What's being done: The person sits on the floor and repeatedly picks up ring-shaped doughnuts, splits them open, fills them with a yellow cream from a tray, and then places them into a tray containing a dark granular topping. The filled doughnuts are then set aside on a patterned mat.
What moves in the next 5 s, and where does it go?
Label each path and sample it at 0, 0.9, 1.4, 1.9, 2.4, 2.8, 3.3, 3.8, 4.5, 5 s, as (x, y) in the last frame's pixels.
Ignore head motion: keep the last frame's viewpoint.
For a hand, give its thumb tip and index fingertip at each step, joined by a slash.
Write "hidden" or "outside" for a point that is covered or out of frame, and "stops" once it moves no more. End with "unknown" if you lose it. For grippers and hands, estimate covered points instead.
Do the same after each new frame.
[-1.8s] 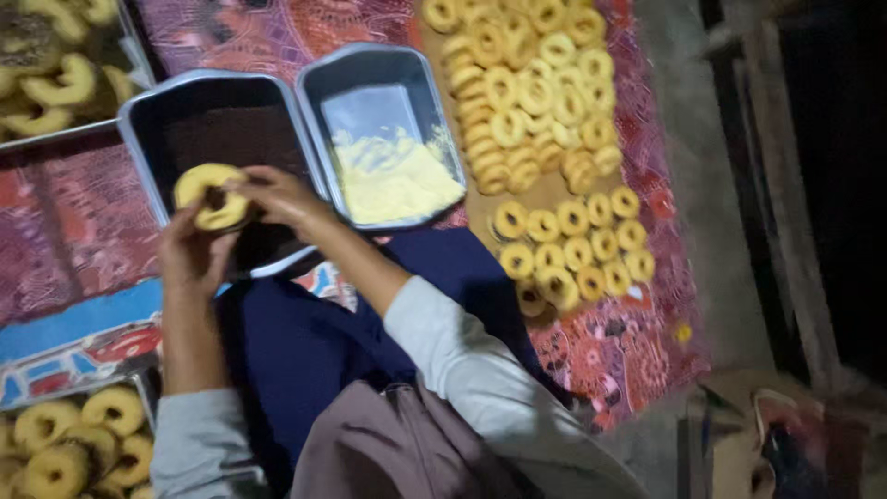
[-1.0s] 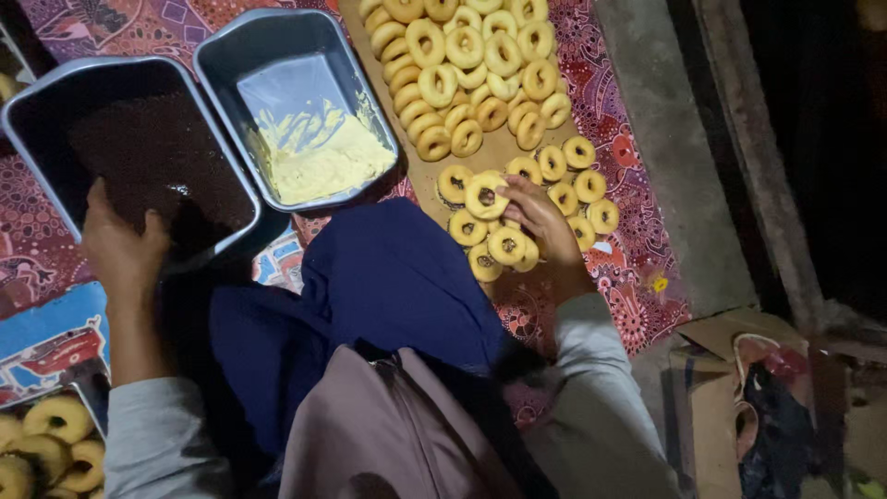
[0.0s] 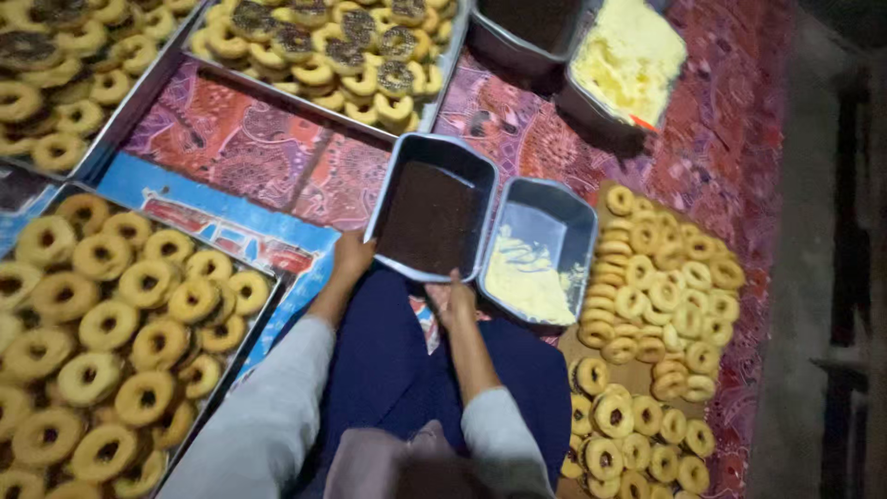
golden ring doughnut: hidden hidden (565, 300) (393, 226) (397, 232) (406, 234) (431, 254) (445, 256) (435, 264) (426, 263)
golden ring doughnut: hidden hidden (558, 326) (435, 234) (422, 239) (421, 237) (460, 253) (502, 253) (487, 264) (456, 250)
left hand: (372, 216)/(364, 215) (371, 257)/(355, 230) (480, 300)/(481, 269) (384, 224)/(396, 222) (395, 225)/(386, 228) (399, 225)/(407, 230) (421, 245)/(428, 249) (428, 241)/(444, 241) (419, 241)/(437, 242) (413, 242)/(430, 241)
right hand: (451, 249)/(438, 251) (597, 313)/(604, 291) (569, 322)/(587, 303) (444, 235)/(439, 219) (424, 234)/(418, 224) (418, 250)/(424, 242) (472, 251)/(469, 253) (501, 256)/(507, 256) (483, 261)/(489, 260) (450, 254)/(455, 253)

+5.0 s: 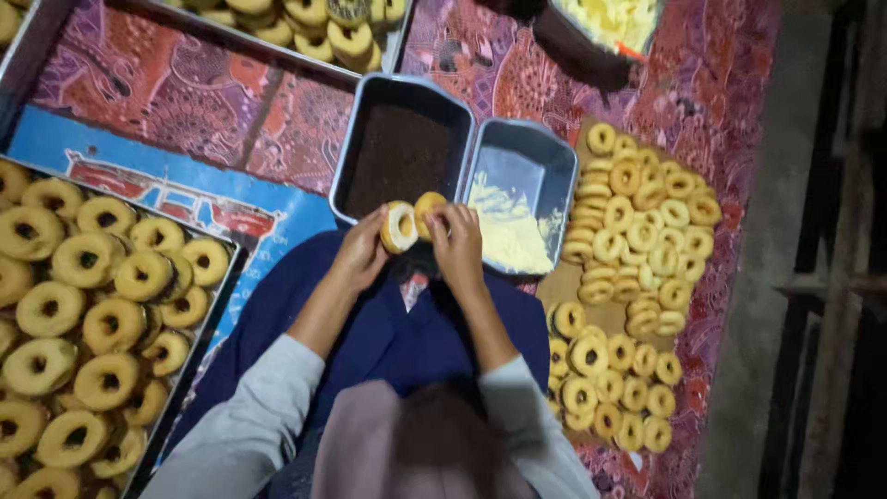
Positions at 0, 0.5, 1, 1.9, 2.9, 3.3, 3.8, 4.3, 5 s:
golden ring doughnut: (399, 226) (394, 228) (335, 195) (386, 183) (520, 268) (619, 383) hidden hidden hidden
golden ring doughnut: (430, 215) (465, 232) (417, 169) (423, 172) (515, 282) hidden hidden hidden hidden
left hand: (383, 204)/(402, 202) (379, 206)/(395, 201) (317, 185)/(330, 181) (383, 174)/(385, 176) (419, 194)/(421, 205) (382, 216)/(362, 167) (397, 250)/(391, 213) (354, 247)/(346, 212) (428, 234)/(432, 238)
right hand: (423, 219)/(428, 217) (463, 230)/(469, 226) (422, 168)/(426, 167) (430, 177)/(431, 176) (538, 289)/(543, 269) (625, 409)/(626, 396) (463, 256)/(465, 230) (498, 253)/(509, 224) (453, 261)/(469, 224)

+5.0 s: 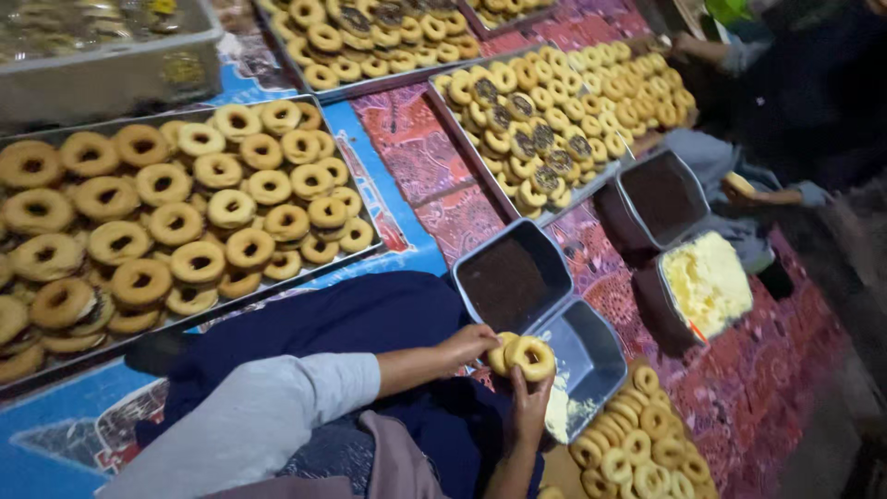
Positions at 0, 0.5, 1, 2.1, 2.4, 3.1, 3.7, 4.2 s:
golden ring doughnut: (504, 353) (477, 317) (618, 480) (501, 350) (474, 285) (489, 316) (479, 322) (489, 345)
golden ring doughnut: (531, 359) (503, 329) outside (513, 356) (491, 288) (490, 339) (495, 336) (510, 382)
left hand: (502, 339)/(500, 346) (466, 320)/(468, 315) (498, 303)/(506, 294) (331, 156)/(328, 147) (466, 267)/(466, 281) (478, 317)/(488, 318) (468, 311)/(485, 315) (483, 328)/(492, 336)
right hand: (519, 365)/(542, 348) (485, 350)/(523, 320) (600, 466)/(627, 467) (518, 350)/(513, 338) (459, 293)/(500, 283) (502, 344)/(495, 338) (511, 349)/(510, 343) (525, 390)/(515, 379)

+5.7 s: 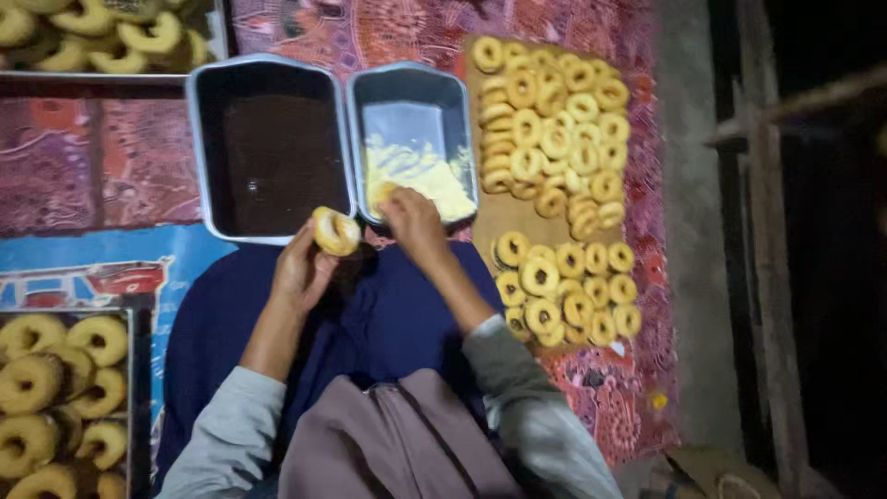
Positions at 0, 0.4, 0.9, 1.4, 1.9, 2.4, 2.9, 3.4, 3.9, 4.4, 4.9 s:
golden ring doughnut: (335, 231) (334, 223) (320, 234) (282, 235) (239, 174) (264, 138) (189, 169) (371, 177) (561, 263) hidden hidden
golden ring doughnut: (384, 198) (349, 216) (390, 200) (295, 219) (269, 134) (296, 125) (333, 159) (370, 193) hidden hidden hidden
left hand: (314, 221)/(331, 213) (315, 220)/(331, 208) (292, 226)/(306, 212) (261, 235)/(277, 226) (236, 172)/(235, 178) (259, 140)/(259, 136) (185, 179)/(207, 168) (240, 179)/(243, 182) (256, 204)/(220, 171) (241, 179)/(210, 150) (247, 180)/(210, 146)
right hand: (382, 210)/(391, 206) (350, 228)/(359, 223) (379, 201)/(390, 196) (300, 219)/(306, 220) (268, 134)/(273, 129) (300, 122)/(302, 122) (215, 191)/(205, 163) (388, 181)/(382, 164) (573, 263)/(573, 257) (547, 208)/(552, 210) (513, 175)/(523, 163)

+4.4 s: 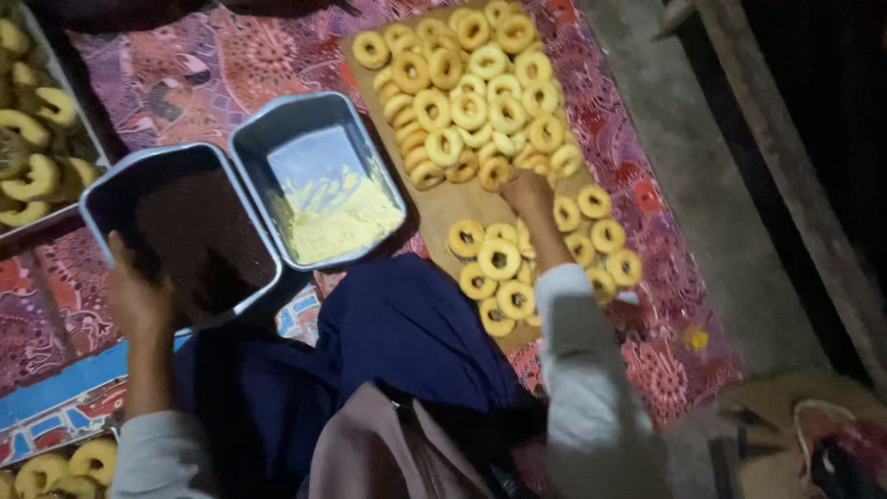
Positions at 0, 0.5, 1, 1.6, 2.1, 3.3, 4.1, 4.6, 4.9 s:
golden ring doughnut: hidden (439, 147) (292, 224) (261, 282) (259, 279) (244, 292) (216, 292) (199, 284) (181, 247)
golden ring doughnut: hidden (457, 146) (329, 212) (306, 266) (291, 241) (238, 281) (204, 281) (205, 214) (219, 219)
left hand: (165, 264)/(125, 247) (171, 263)/(122, 244) (298, 227)/(310, 236) (270, 294)/(274, 284) (247, 285)/(260, 277) (218, 283)/(233, 261) (207, 291)/(223, 277) (196, 275)/(215, 280) (193, 244)/(185, 244)
right hand: (502, 189)/(510, 189) (449, 169)/(455, 153) (340, 231)/(333, 221) (317, 262)/(317, 264) (294, 246)/(300, 241) (235, 267)/(240, 259) (210, 276)/(220, 273) (207, 225)/(213, 220) (221, 219)/(224, 216)

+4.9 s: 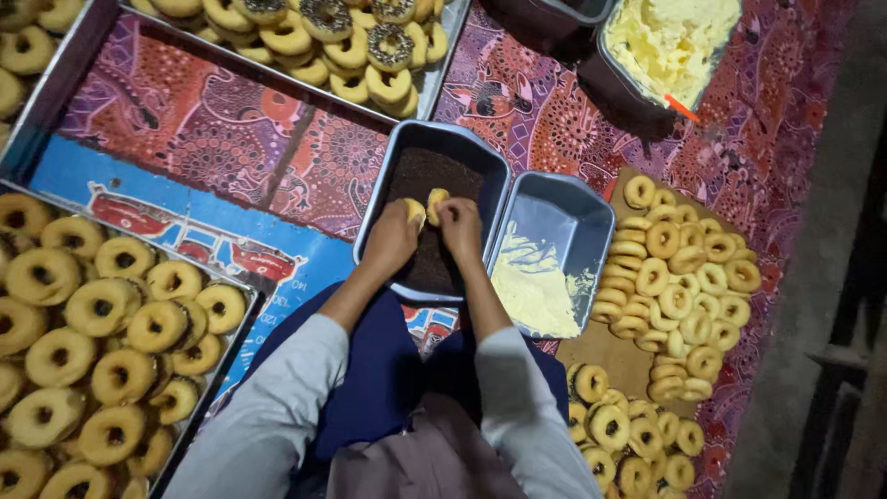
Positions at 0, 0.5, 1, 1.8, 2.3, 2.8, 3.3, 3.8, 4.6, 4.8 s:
golden ring doughnut: (413, 215) (433, 214) (449, 235) outside outside outside stops
golden ring doughnut: (438, 207) (465, 227) (438, 250) hidden hidden hidden hidden hidden hidden hidden
pale ring doughnut: hidden hidden hidden hidden hidden (650, 329) (498, 300) (462, 323) (473, 310) (474, 305)
pale ring doughnut: hidden hidden hidden hidden (698, 382) (683, 334) (533, 315) (479, 331) (539, 307) (509, 312)
left hand: (418, 216)/(409, 208) (418, 211)/(425, 209) (428, 235)/(442, 229) (411, 261)/(396, 218) (397, 228)/(388, 179) (513, 298)/(513, 279) (483, 296)/(492, 288) (457, 316)/(463, 317) (457, 294)/(473, 290) (459, 291)/(477, 288)
right hand: (441, 209)/(443, 207) (469, 231)/(473, 229) (464, 239)/(477, 221) outside (680, 385)/(705, 377) (649, 349)/(668, 332) (556, 327)/(541, 312) (489, 334)/(487, 331) (531, 309)/(539, 308) (517, 323)/(523, 319)

